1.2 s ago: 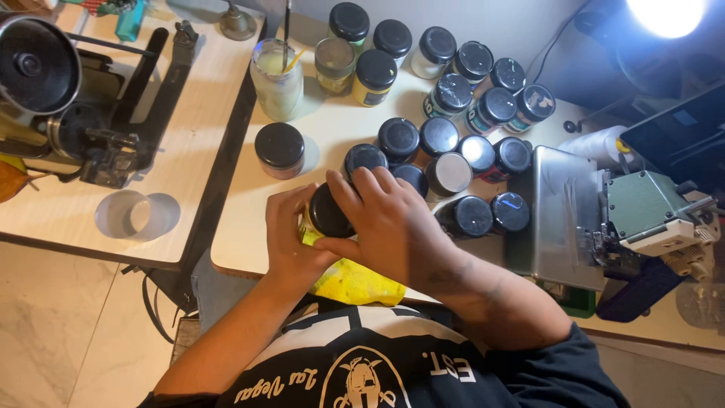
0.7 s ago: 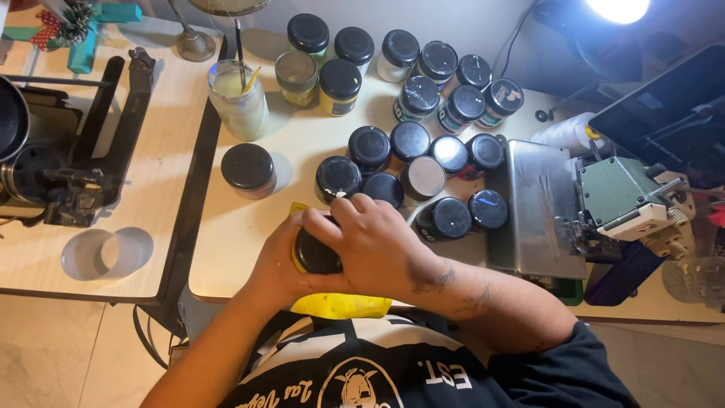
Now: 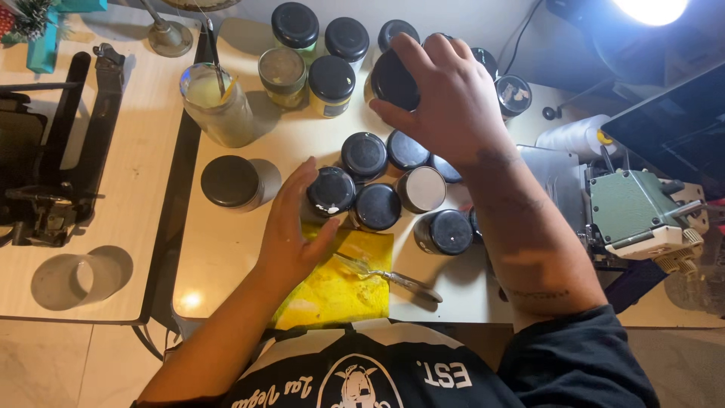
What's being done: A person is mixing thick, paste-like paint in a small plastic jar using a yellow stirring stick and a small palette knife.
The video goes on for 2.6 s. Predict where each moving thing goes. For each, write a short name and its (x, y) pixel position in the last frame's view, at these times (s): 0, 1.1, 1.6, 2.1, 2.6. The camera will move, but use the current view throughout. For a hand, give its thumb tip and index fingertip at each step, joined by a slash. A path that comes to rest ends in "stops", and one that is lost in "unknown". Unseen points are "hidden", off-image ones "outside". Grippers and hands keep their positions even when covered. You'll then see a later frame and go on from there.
yellow paint jar with black lid: (398, 80) (376, 102) stops
paint jar with glossy black lid: (407, 151) (408, 141) (413, 131) (404, 156) (404, 156)
left hand: (335, 218)/(316, 172) (320, 211)/(333, 194) (333, 227)/(343, 213) (327, 232)/(342, 207) (340, 274)/(339, 208)
right hand: (372, 106)/(395, 46) (388, 166)/(416, 124) (400, 155)/(417, 117) (394, 191)/(403, 143) (364, 267)/(387, 208)

